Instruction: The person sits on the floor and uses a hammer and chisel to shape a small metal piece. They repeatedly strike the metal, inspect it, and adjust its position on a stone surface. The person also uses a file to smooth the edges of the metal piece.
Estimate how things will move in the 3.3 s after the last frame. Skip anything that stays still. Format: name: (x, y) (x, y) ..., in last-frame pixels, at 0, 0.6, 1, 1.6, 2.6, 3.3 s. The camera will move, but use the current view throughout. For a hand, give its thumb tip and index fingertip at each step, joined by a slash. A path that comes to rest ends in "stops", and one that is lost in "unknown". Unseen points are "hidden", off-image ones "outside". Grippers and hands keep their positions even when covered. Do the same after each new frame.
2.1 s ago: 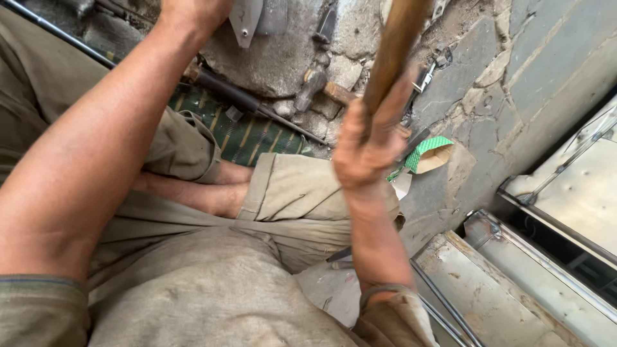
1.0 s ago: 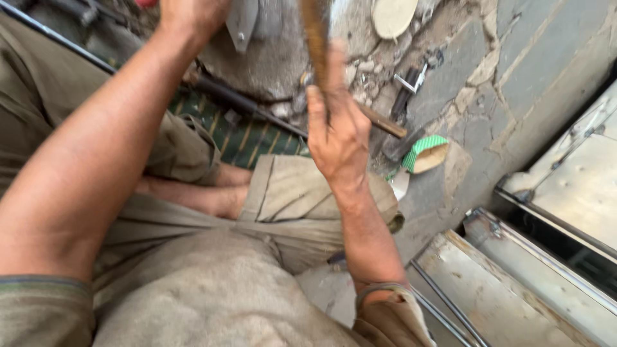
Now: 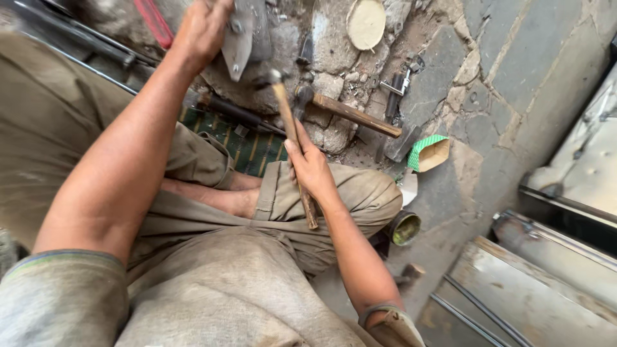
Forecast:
ball-peen hammer with slim wooden handle: (291, 135) (314, 174) stops
flat metal plate with holes: hidden (256, 116) (184, 111) (152, 91) (257, 172) (230, 149)
right hand: (289, 143)/(298, 117) (279, 131)/(277, 117) (273, 107)/(281, 94) (315, 57)/(322, 52) (264, 191)/(268, 186) (246, 165)/(241, 156)

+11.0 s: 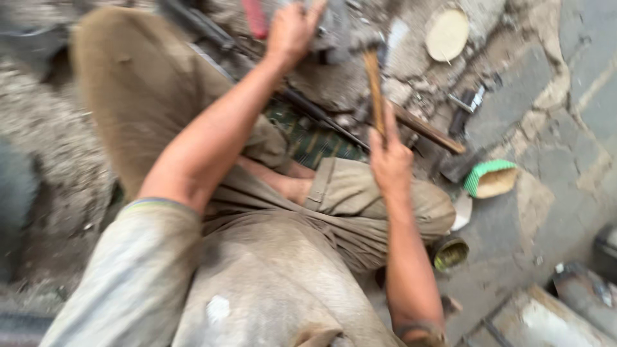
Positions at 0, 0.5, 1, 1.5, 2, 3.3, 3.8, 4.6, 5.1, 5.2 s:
ball-peen hammer with slim wooden handle: (374, 87) (315, 92) (339, 106) stops
flat metal plate with holes: (328, 27) (273, 52) (222, 75) (172, 98) hidden hidden (148, 133) (160, 128) (170, 133) (174, 132)
small silver screw: hidden hidden hidden hidden hidden hidden hidden (492, 214) (458, 192) (423, 179)
left hand: outside/(304, 19) (142, 91)/(142, 76) unknown
right hand: (373, 132)/(391, 103) (336, 114)/(332, 93) (427, 252)/(435, 252) (421, 193)/(433, 201) (418, 211)/(424, 208) (426, 206)/(433, 201) (426, 203)/(435, 193) (488, 213)/(489, 201) (457, 190)/(458, 184) (425, 183)/(431, 173)

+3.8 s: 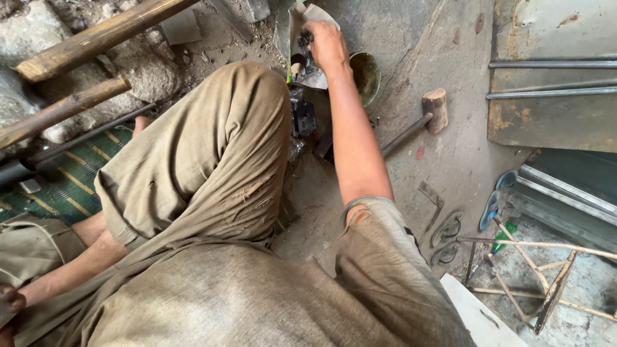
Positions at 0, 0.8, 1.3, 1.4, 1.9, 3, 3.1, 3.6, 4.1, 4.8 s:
flat metal plate with holes: (6, 310) (1, 300) (17, 291) (16, 288) (29, 251) outside outside (8, 246) (10, 231) outside
small silver screw: hidden outside (258, 24) (223, 55) (104, 209) outside (6, 227) (21, 219) outside outside
left hand: outside/(6, 268) outside (0, 284)/(3, 275) outside outside/(8, 229) outside (8, 265)/outside (15, 272)/outside (8, 257)/outside outside
right hand: (307, 43)/(301, 23) outside (254, 25)/(246, 16) (230, 57)/(221, 37) (122, 206)/(105, 203) outside/(12, 236) outside/(27, 232) (7, 196)/(23, 222) (11, 191)/(13, 215) outside

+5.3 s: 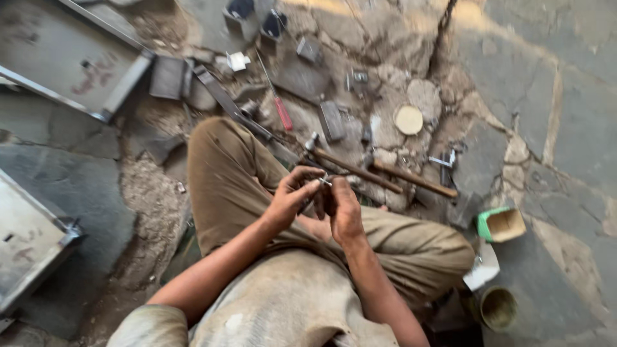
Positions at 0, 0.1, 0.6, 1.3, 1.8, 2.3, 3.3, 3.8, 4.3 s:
small silver screw: (325, 181) (322, 181) (319, 182) (316, 181) (317, 183) (315, 182) (312, 180) (313, 182) (311, 189)
left hand: (315, 186)/(321, 176) (315, 186)/(321, 175) (313, 183)/(317, 174) (316, 191)/(316, 174) (315, 194)/(315, 179) (315, 194)/(314, 179) (315, 194)/(313, 178) (311, 195)/(312, 180) (310, 202)/(312, 186)
right hand: (338, 180)/(326, 188) (336, 178)/(323, 189) (334, 178)/(323, 190) (331, 179)/(320, 189) (331, 179)/(318, 192) (330, 180)/(316, 195) (327, 183)/(317, 194) (319, 191)/(311, 189) (321, 194)/(312, 200)

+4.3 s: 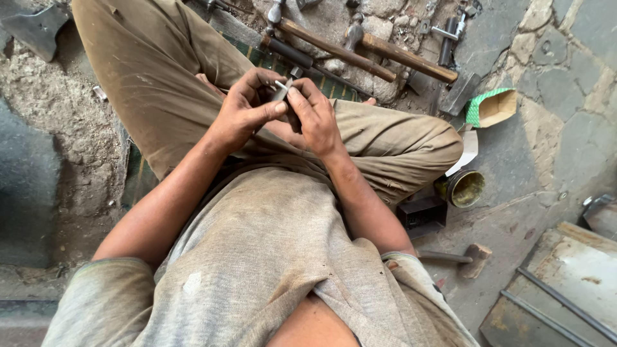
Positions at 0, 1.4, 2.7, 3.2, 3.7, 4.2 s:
long screwdriver with red handle: hidden (233, 102) (198, 75) (162, 42) (142, 22) (128, 7)
small silver screw: (281, 86) (203, 80) stops
left hand: (282, 105)/(283, 82) (214, 81)/(211, 72) (210, 80)/(199, 82) (209, 81)/(201, 79) (210, 80)/(205, 78) (214, 78)/(206, 79)
right hand: (296, 93)/(285, 101) (341, 146)/(324, 122) (317, 115)/(311, 102) (322, 113)/(311, 90) (319, 103)/(302, 87) (310, 108)/(296, 86)

